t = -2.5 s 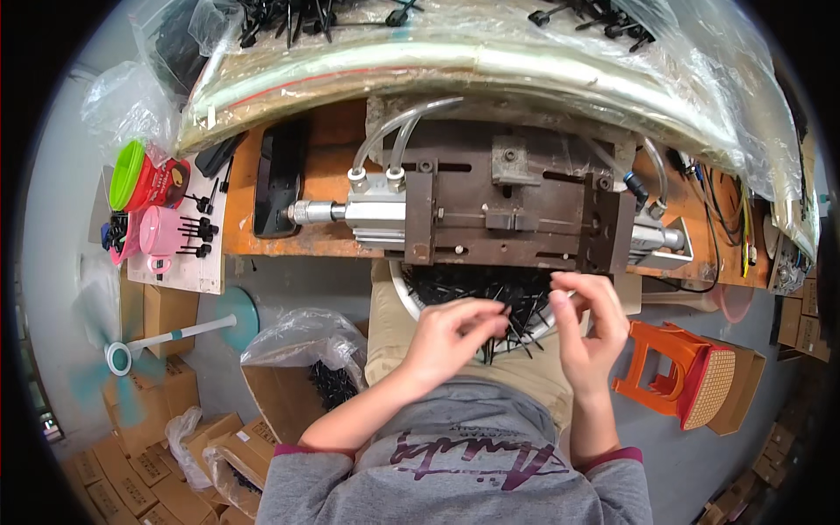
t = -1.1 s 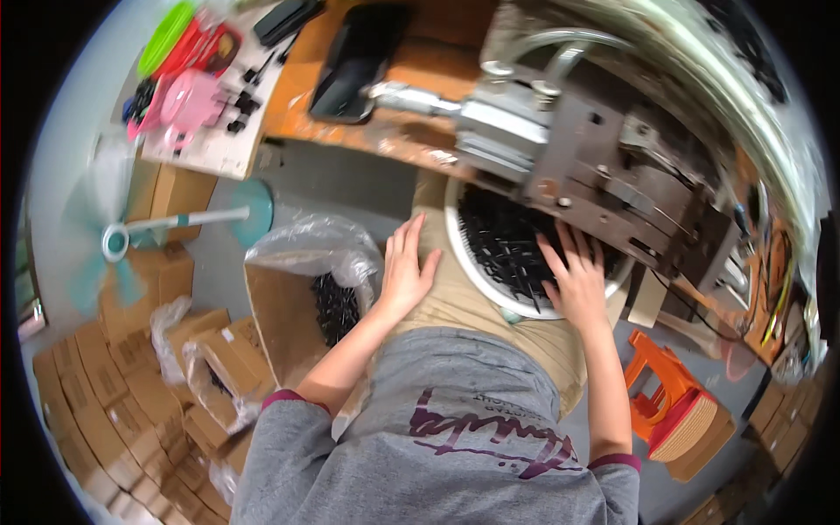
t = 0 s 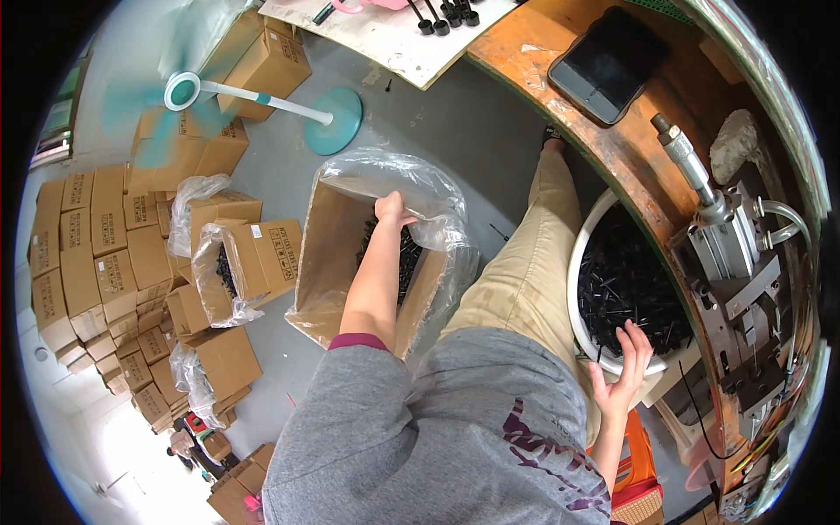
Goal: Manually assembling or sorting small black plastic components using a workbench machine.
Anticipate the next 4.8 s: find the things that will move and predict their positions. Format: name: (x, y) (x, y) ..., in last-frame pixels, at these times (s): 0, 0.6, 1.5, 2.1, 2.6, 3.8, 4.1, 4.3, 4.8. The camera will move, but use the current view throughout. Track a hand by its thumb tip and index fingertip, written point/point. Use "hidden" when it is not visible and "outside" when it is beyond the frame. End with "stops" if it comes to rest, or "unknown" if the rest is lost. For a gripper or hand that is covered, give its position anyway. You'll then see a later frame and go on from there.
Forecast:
plastic-lined cardboard box of black parts: (378, 256) (382, 248) (428, 193) (401, 188) (380, 189) (419, 198) stops
left hand: (403, 191)/(403, 198) (405, 201)/(404, 209) (360, 248)/(326, 254) (345, 263)/(347, 269) (326, 224)/(302, 224) (588, 317)/(621, 314) (651, 355)/(690, 375) (653, 397)/(685, 422) (627, 347)/(664, 346)
right hand: (589, 361)/(621, 332) (585, 362)/(608, 340) (583, 351)/(596, 333) (584, 358)/(594, 343) (585, 358)/(592, 344) (591, 358)/(602, 343) (771, 387)/(787, 381) unknown

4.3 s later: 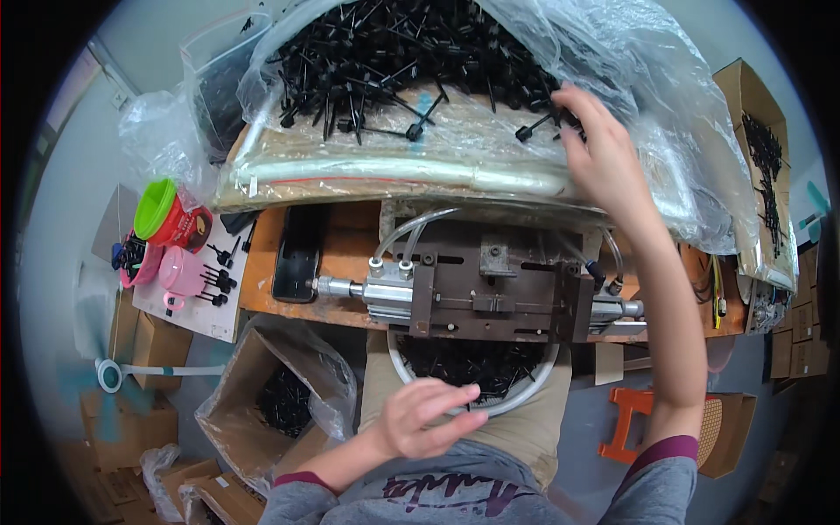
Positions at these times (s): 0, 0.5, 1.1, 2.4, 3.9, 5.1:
black plastic stem: hidden hidden hidden hidden (539, 221) (496, 292)
left hand: (462, 415)/(482, 411) (430, 400)/(427, 384) (416, 398)/(413, 384) (464, 396)/(470, 396) (491, 345)/(500, 295) (460, 382)/(457, 363)
right hand: (575, 130)/(569, 96) (526, 40)/(539, 39) (488, 54)/(528, 22) (538, 156)/(553, 115) (545, 298)/(545, 272) (490, 355)/(495, 342)

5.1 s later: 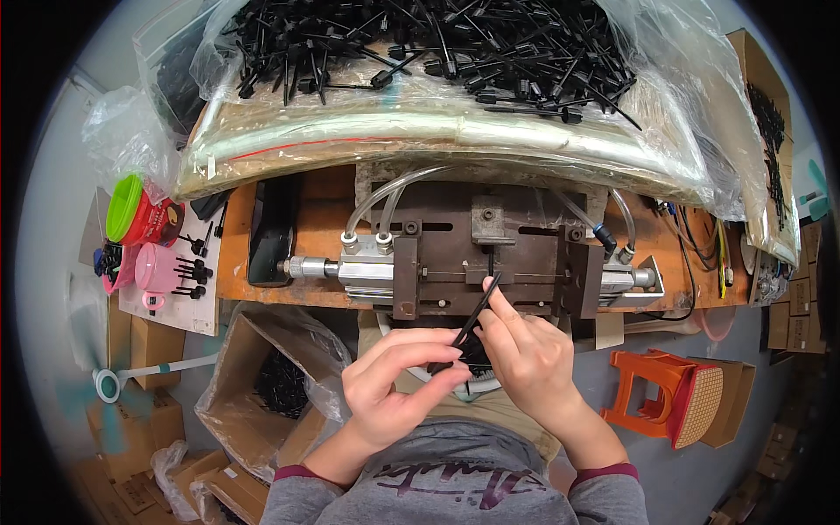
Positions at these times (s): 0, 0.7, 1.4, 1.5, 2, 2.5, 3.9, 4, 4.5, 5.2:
black plastic stem: (475, 314) (477, 320) (491, 362) (495, 361) (501, 364) (502, 366) (505, 363) (505, 363) (505, 347) (487, 285)
left hand: (454, 368)/(449, 347) (470, 385)/(471, 361) (476, 411)/(476, 388) (474, 413)/(476, 390) (480, 418)/(480, 395) (482, 418)/(483, 396) (484, 408)/(489, 389) (484, 408)/(488, 388) (482, 399)/(487, 381) (483, 360)/(482, 342)
right hand: (486, 332)/(491, 317) (492, 332)/(492, 318) (520, 312)/(500, 318) (530, 307)/(510, 312) (537, 305)/(513, 324) (538, 312)/(513, 325) (524, 337)/(529, 324) (524, 336)/(528, 324) (514, 331)/(515, 311) (600, 174)/(605, 153)

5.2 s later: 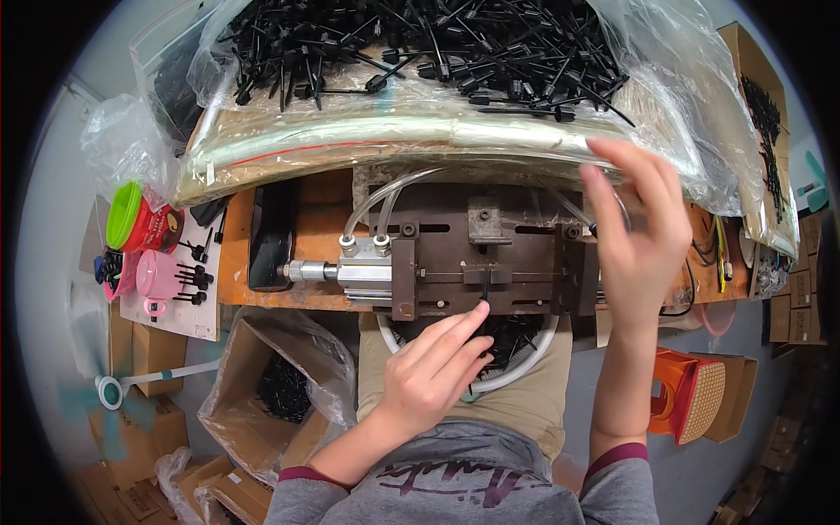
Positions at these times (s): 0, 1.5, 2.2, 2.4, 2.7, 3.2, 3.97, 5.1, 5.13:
black plastic stem: hidden (511, 337) (506, 353) (508, 353) (510, 357) (512, 359) (506, 359) (511, 350) (510, 350)
left hand: (483, 359)/(482, 341) (485, 363)/(488, 302) (492, 399)/(496, 375) (490, 403)/(491, 380) (488, 413)/(488, 393) (489, 415)/(489, 393) (488, 415)/(487, 394) (487, 401)/(489, 381) (485, 401)/(489, 381)
right hand: (594, 172)/(598, 151) (530, 323)/(525, 305) (525, 305)/(510, 310) (528, 300)/(513, 310) (547, 287)/(535, 306) (536, 300)/(520, 322) (521, 319)/(511, 330) (514, 333)/(518, 319) (515, 331)/(519, 319)

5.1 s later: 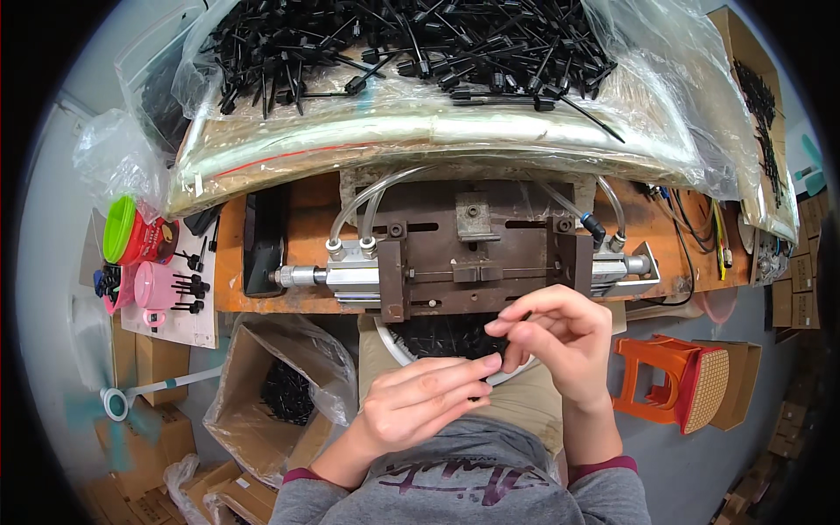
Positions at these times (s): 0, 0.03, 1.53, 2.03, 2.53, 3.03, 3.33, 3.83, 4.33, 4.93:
black plastic stem: (504, 349) (503, 349) (480, 260) hidden hidden hidden hidden hidden hidden hidden
black plastic stem: hidden hidden (542, 114) (527, 256) (480, 259) hidden hidden hidden hidden hidden
black plastic stem: (480, 96) (480, 96) (480, 96) (480, 96) (496, 96) (498, 166) (478, 249) (479, 260) (477, 262) hidden
black plastic stem: (587, 114) (587, 114) (587, 114) (587, 114) (587, 114) (587, 114) (587, 114) (574, 118) (549, 180) (483, 266)
left hand: (482, 401)/(483, 381) (481, 401)/(483, 381) (485, 329)/(479, 317) (490, 290)/(487, 261) (482, 97)/(481, 78) (491, 239)/(503, 190) (470, 343)/(482, 311) (472, 332)/(479, 316) (473, 333)/(480, 314) (428, 95)/(439, 69)
right hand: (506, 331)/(510, 317) (507, 330)/(510, 317) (584, 148)/(575, 125) (527, 324)/(533, 297) (491, 334)/(488, 316) (490, 338)/(490, 318) (569, 190)/(583, 168) (543, 109)/(581, 118) (547, 239)/(553, 212) (497, 343)/(496, 326)

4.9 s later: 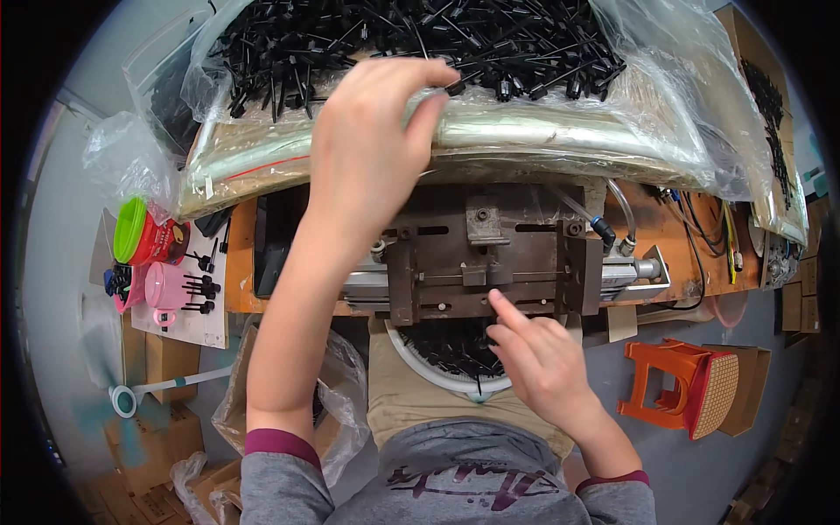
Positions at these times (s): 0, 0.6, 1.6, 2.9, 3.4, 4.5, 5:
black plastic stem: hidden (469, 74) (492, 260) hidden hidden hidden hidden
small bunch of black plastic stems: hidden hidden (550, 80) (565, 242) (574, 281) (491, 311) (431, 300)
left hand: (438, 99)/(448, 74) (453, 107)/(449, 83) (488, 335)/(490, 319) (483, 349)/(490, 327) (483, 337)/(490, 317) (488, 338)/(498, 336) (423, 322)/(441, 345)
right hand: (506, 346)/(505, 329) (499, 337)/(497, 321) (573, 81)/(563, 60) (567, 269)/(579, 257) (583, 294)/(586, 277) (501, 368)/(509, 344) (497, 338)/(499, 326)

